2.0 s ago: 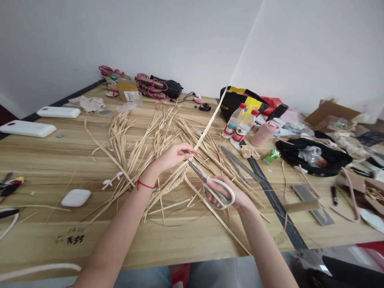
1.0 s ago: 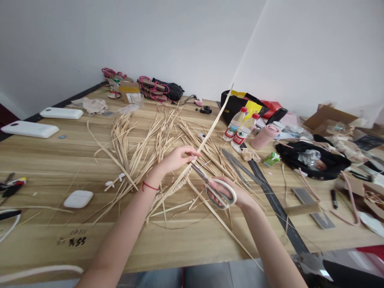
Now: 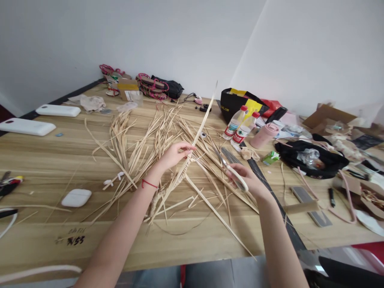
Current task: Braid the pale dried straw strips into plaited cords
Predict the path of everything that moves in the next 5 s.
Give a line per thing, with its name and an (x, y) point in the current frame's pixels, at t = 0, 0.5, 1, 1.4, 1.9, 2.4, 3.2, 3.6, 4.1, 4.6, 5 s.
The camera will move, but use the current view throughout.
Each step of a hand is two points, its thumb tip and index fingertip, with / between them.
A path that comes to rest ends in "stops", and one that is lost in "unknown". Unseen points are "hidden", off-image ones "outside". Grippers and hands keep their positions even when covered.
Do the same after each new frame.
white-handled scissors: (232, 171) (224, 169) (227, 173) stops
braided straw cord with loose ends: (179, 176) (179, 176) (185, 174) (185, 174) (185, 174) (185, 175) (185, 174) stops
left hand: (193, 152)/(197, 150) (193, 151)/(196, 149) (196, 154)/(199, 152) (196, 158)/(200, 149) (197, 157)/(195, 156) (197, 158)/(201, 152) (198, 157)/(196, 155) (194, 160)/(191, 157) (191, 155)/(190, 150) (196, 160)/(196, 161) (197, 160)/(198, 162)
right hand: (225, 175)/(224, 171) (218, 166)/(217, 164) (197, 161)/(195, 160) (198, 162)/(196, 161) (200, 161)/(199, 160) (201, 162)/(201, 159) (199, 163)/(199, 161) (201, 161)/(200, 160) stops

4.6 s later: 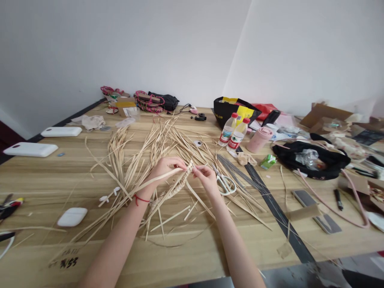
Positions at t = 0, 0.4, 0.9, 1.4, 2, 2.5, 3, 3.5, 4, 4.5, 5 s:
left hand: (186, 171)/(187, 171) (186, 171)/(188, 172) (188, 171)/(191, 173) (187, 171)/(189, 171) (187, 170)/(189, 172) (186, 170)/(188, 171) (188, 171)/(190, 172) (189, 170)/(190, 171) (190, 165)/(188, 160) (192, 167)/(192, 164) (194, 172)/(197, 165)

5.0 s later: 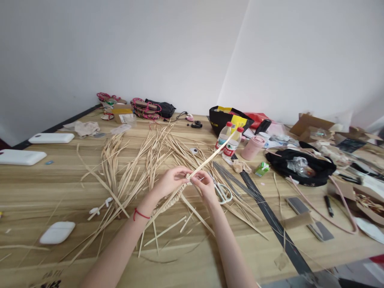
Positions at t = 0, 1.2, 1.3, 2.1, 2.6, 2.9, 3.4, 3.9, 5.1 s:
braided straw cord with loose ends: (176, 194) (173, 190) (172, 190) (170, 190) (170, 190) (171, 190) (170, 190) (170, 191) (173, 199)
left hand: (190, 181)/(193, 174) (185, 175)/(182, 165) (184, 174)/(181, 165) (183, 174)/(183, 166) (183, 174)/(184, 166) (184, 174)/(185, 166) (182, 173)/(183, 164) (184, 174)/(185, 166) (189, 188)/(191, 176)
right hand: (193, 179)/(195, 174) (194, 178)/(194, 177) (193, 179)/(193, 179) (189, 182)/(188, 181) (187, 183)/(187, 179) (188, 180)/(187, 180) (186, 185)/(186, 179) (186, 186)/(187, 178) (197, 179)/(196, 179)

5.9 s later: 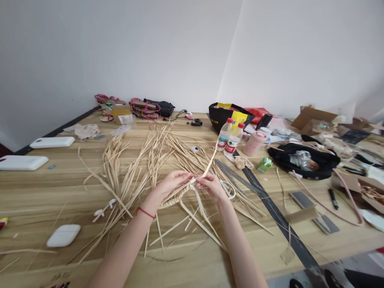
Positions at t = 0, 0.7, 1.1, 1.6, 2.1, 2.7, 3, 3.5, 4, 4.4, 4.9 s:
left hand: (193, 179)/(194, 177) (196, 184)/(197, 178) (196, 189)/(199, 183) (195, 188)/(198, 182) (191, 186)/(196, 178) (192, 188)/(195, 180) (193, 188)/(196, 181) (191, 185)/(194, 179) (192, 185)/(194, 178) (192, 183)/(194, 177) (190, 183)/(191, 176)
right hand: (198, 180)/(197, 177) (204, 174)/(202, 169) (201, 174)/(195, 175) (197, 177)/(197, 172) (197, 182)/(197, 172) (199, 179)/(199, 176) (198, 179)/(198, 174) (195, 180)/(197, 173) (196, 180)/(199, 174) (195, 179)/(194, 176) (207, 170)/(207, 168)

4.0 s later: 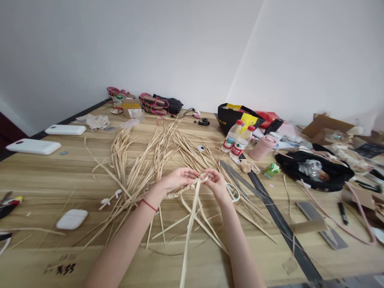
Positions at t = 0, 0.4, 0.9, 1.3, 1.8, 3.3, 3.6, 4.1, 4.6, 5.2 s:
right hand: (203, 179)/(205, 173) (202, 177)/(200, 174) (214, 170)/(213, 168) (219, 173)/(217, 165) (214, 172)/(217, 168) (200, 167)/(200, 163) (214, 161)/(209, 159) (201, 168)/(199, 164) (198, 160)/(195, 161) (204, 142)/(201, 144)

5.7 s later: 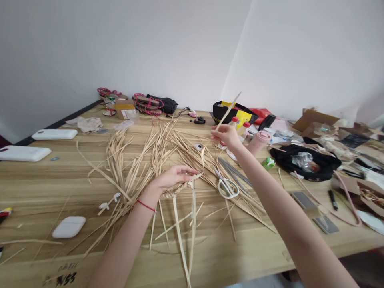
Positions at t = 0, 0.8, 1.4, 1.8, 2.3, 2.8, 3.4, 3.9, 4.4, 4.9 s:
left hand: (195, 181)/(198, 174) (196, 178)/(198, 163) (196, 177)/(199, 169) (196, 176)/(199, 168) (197, 177)/(200, 171) (199, 178)/(200, 172) (198, 179)/(200, 172) (194, 173)/(196, 167) stops
right hand: (210, 131)/(213, 129) (201, 148)/(202, 149) (218, 143)/(217, 140) (213, 150)/(213, 142) (204, 135)/(206, 131) (203, 139)/(204, 132) (203, 139)/(205, 133) (204, 150)/(200, 143) (209, 172)/(191, 162) (210, 183)/(191, 171)

